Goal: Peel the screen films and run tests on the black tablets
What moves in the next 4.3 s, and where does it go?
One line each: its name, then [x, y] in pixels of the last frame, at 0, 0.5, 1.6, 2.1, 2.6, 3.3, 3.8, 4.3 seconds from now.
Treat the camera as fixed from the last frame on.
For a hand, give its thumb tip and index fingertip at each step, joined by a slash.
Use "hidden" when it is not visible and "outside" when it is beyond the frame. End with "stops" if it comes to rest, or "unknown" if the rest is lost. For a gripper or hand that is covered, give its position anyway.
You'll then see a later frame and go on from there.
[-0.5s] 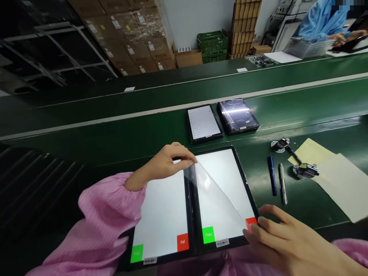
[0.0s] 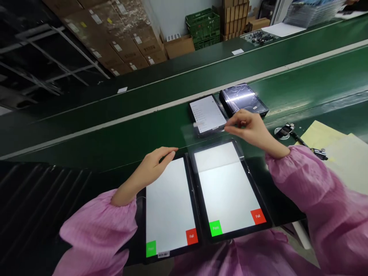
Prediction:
clear screen film: [212, 146] [216, 134] [218, 150] [228, 188] stops
clear screen film: [169, 207] [169, 207] [175, 204] [170, 151] [161, 154] [166, 230] [178, 243] [191, 258]
left hand: [175, 151]/[179, 149] [180, 154]/[185, 155] [139, 209]/[138, 215] [129, 144]/[124, 149] [100, 163]/[101, 171] outside/[158, 271] unknown
right hand: [223, 128]/[226, 129] [236, 116]/[240, 116] [229, 148]/[243, 142] [251, 201]/[239, 199] [209, 198]/[191, 184] unknown

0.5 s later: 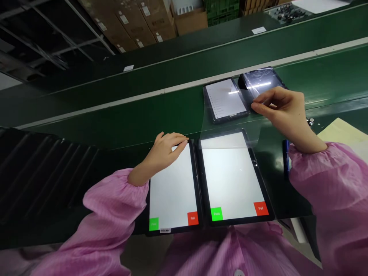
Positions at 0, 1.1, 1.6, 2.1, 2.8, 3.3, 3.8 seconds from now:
clear screen film: [225, 123] [227, 139] [232, 178] stops
clear screen film: [173, 188] [178, 188] [176, 137] [167, 138] [168, 210] [178, 223] [190, 237]
left hand: [185, 140]/[190, 142] [143, 188]/[142, 194] [135, 124]/[129, 129] [106, 140]/[107, 148] [136, 257]/[159, 244] unknown
right hand: [251, 104]/[255, 105] [240, 137]/[255, 133] [256, 194]/[243, 190] [214, 187]/[196, 171] unknown

